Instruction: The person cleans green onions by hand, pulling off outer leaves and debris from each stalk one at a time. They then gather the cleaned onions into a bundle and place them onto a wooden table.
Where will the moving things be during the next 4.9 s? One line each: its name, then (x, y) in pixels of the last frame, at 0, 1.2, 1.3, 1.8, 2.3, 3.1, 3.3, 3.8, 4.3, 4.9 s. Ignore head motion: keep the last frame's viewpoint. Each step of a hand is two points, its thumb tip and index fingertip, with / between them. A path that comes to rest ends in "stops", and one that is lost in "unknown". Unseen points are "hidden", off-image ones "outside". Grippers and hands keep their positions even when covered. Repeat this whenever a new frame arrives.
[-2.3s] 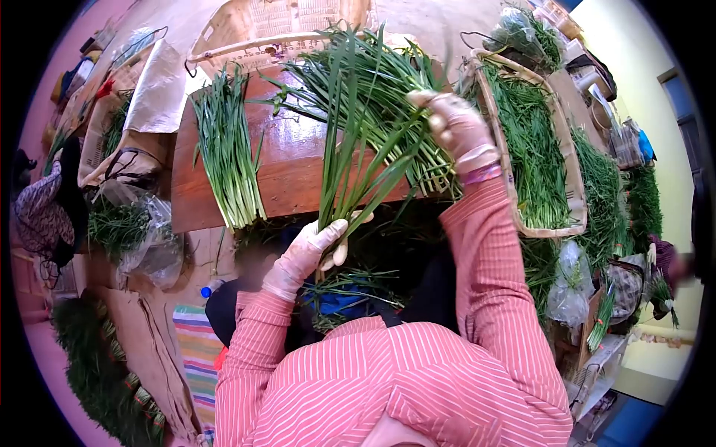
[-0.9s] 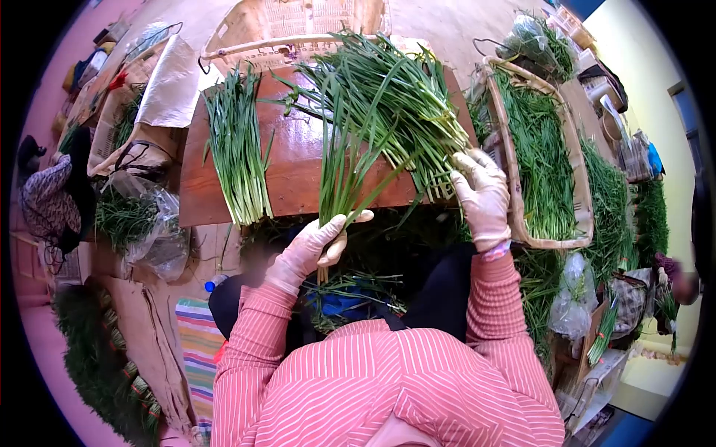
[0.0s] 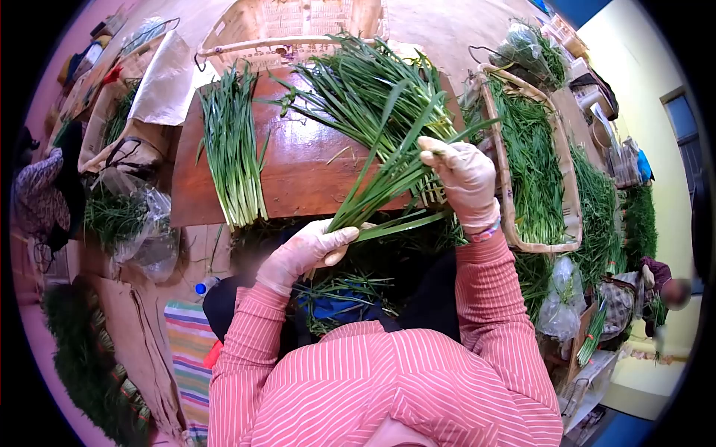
bunch of green onions: (367, 196) (296, 192) (301, 192) (290, 183) (326, 194) (330, 189) (344, 185) (361, 188) (362, 194) (300, 190)
left hand: (357, 229)/(368, 228) (328, 206)/(322, 207) (330, 209)/(323, 205) (317, 198)/(311, 178) (325, 211)/(315, 217) (341, 217)/(349, 197) (351, 225)/(355, 217) (357, 231)/(363, 217) (352, 231)/(356, 219) (312, 192)/(325, 177)
right hand: (429, 154)/(425, 141) (320, 259)/(330, 270) (321, 261)/(335, 269) (314, 269)/(331, 228) (333, 254)/(326, 266) (372, 226)/(367, 231) (361, 197)/(367, 189) (363, 168)/(363, 169) (412, 165)/(411, 173) (364, 219)/(360, 233)

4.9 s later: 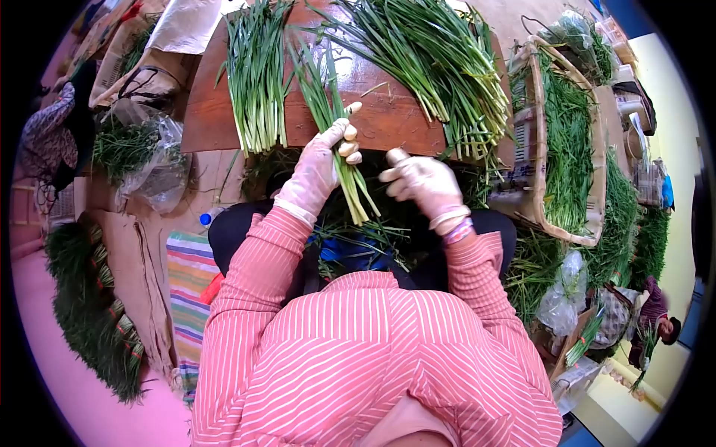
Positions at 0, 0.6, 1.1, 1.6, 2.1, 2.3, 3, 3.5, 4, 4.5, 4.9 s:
bunch of green onions: (328, 117) (310, 101) (179, 72) (246, 92) hidden hidden hidden hidden hidden hidden hidden
bunch of green onions: hidden hidden hidden hidden hidden (414, 81) (342, 132) (331, 122) (307, 117) (311, 112) (322, 122)
left hand: (342, 119)/(358, 108) (359, 137)/(328, 125) (208, 75)/(204, 68) (241, 78)/(215, 74) (240, 73)/(214, 69) (259, 62)/(256, 59) (359, 142)/(371, 147) (350, 133)/(363, 135) (341, 132)/(357, 139) (331, 122)/(350, 117) (339, 125)/(364, 126)
right hand: (396, 157)/(389, 172) (347, 199)/(352, 197) (354, 204)/(362, 211) (354, 192)/(359, 199) (407, 134)/(413, 128) (423, 112)/(436, 116) (371, 162)/(363, 171) (366, 164)/(362, 176) (367, 154)/(374, 146) (432, 98)/(440, 106) (384, 149)/(390, 157)

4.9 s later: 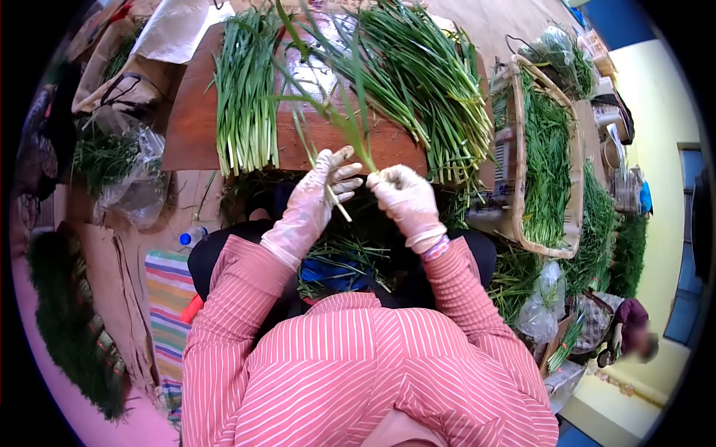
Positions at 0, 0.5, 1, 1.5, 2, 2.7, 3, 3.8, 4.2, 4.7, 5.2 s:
bunch of green onions: (308, 148) (331, 148) (359, 147) (364, 148) (354, 148) (346, 142) (308, 121) (281, 117) (300, 119) (318, 131) (325, 136)
left hand: (325, 151)/(349, 152) (344, 171)/(359, 163) (361, 188)/(373, 182) (362, 191)/(372, 187) (357, 178)/(371, 175) (348, 171)/(362, 165) (326, 145)/(344, 140) (305, 138)/(325, 149) (320, 140)/(337, 143) (336, 153)/(352, 157) (348, 165)/(339, 182)
right hand: (370, 177)/(375, 185) (376, 153)/(379, 125) (386, 121)/(384, 121) (364, 153)/(370, 151) (568, 153)/(561, 146) (361, 180)/(359, 195) (370, 255)/(384, 256) (346, 213)/(349, 215) (408, 134)/(422, 133) (380, 163)/(380, 158) (348, 193)/(345, 185)

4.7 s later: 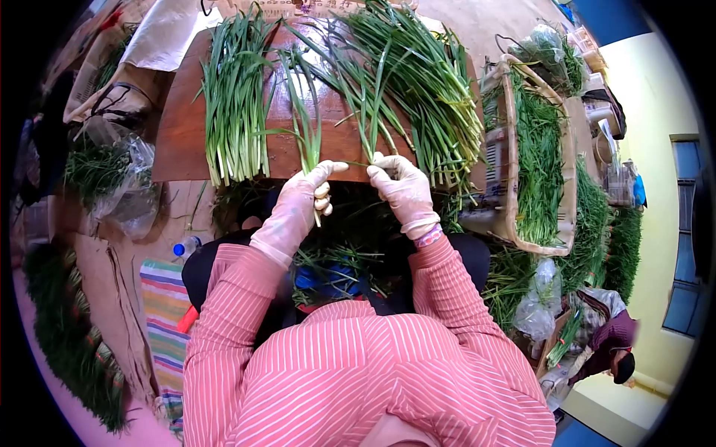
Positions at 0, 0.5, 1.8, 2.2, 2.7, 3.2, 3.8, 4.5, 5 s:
bunch of green onions: (308, 140) (315, 145) (287, 132) (284, 130) (283, 136) (278, 129) (334, 149) (305, 138) (313, 148)
left hand: (326, 162)/(343, 165) (338, 173)/(330, 191) (314, 151)/(324, 152) (319, 153)/(326, 155) (315, 154)/(318, 157) (305, 144)/(314, 143) (348, 182)/(362, 183) (332, 163)/(343, 161) (326, 157)/(348, 151)
right hand: (371, 170)/(371, 165) (340, 201)/(336, 194) (354, 181)/(369, 183) (348, 204)/(350, 210) (327, 223)/(330, 238) (393, 144)/(401, 142) (347, 213)/(337, 219) (357, 205)/(361, 211) (314, 242)/(328, 261)

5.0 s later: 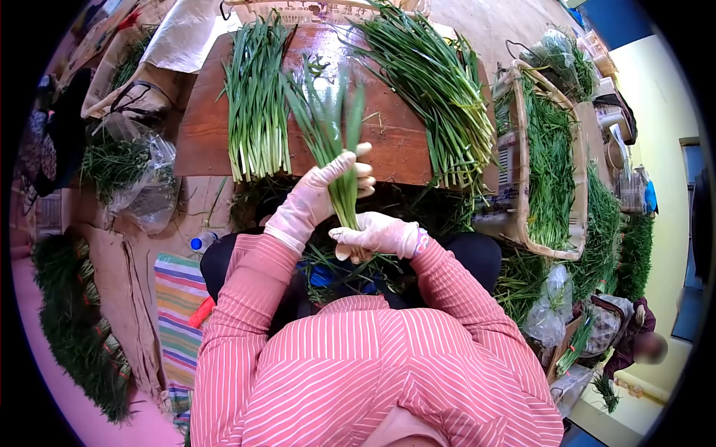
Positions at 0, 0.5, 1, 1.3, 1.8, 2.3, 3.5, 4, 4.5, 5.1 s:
bunch of green onions: (333, 145) (287, 68) (302, 75) (313, 70) (333, 126) (215, 84) hidden hidden hidden hidden
long-leaved green onion stalk: hidden hidden hidden hidden hidden hidden hidden (438, 99) (363, 146) (363, 146)
left hand: (346, 153)/(366, 150) (338, 102)/(341, 100) (353, 99)/(353, 95) (354, 101)/(353, 101) (367, 141)/(351, 144) (243, 105)/(243, 97) (237, 102)/(214, 92) (365, 148)/(375, 156) (372, 175)/(380, 170) (375, 172)/(382, 165)
right hand: (332, 234)/(345, 254) (369, 210)/(379, 219) (383, 173)/(381, 177) (368, 175)/(373, 165) (352, 202)/(351, 217) (363, 205)/(374, 213) (463, 97)/(477, 93) (447, 154)/(451, 165) (366, 209)/(372, 208) (381, 194)/(371, 191)

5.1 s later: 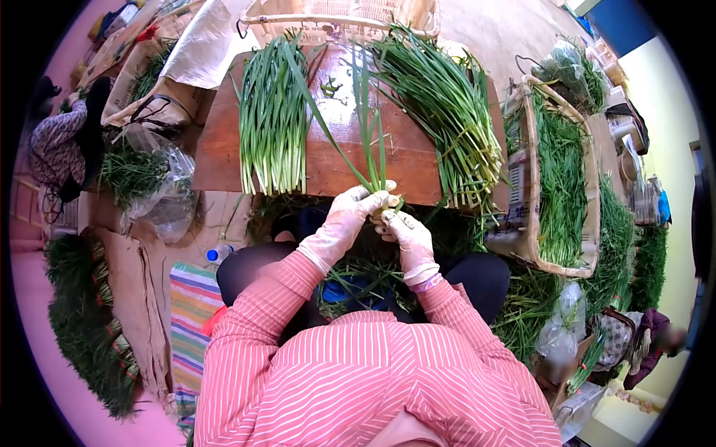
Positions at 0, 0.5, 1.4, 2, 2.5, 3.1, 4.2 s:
long-leaved green onion stalk: (373, 168) (354, 151) (386, 174) (371, 174) (365, 175) (400, 171) (382, 173)
left hand: (383, 194)/(391, 186) (362, 178)/(376, 171) (374, 203)/(380, 200) (364, 190)/(374, 190) (362, 184)/(369, 187) (377, 186)/(389, 190) (372, 192)/(388, 195)
right hand: (389, 215)/(381, 212) (392, 263)/(399, 262) (408, 127)/(411, 145) (400, 181)/(406, 174) (384, 208)/(385, 201) (477, 153)/(475, 151) (411, 191)/(404, 212)

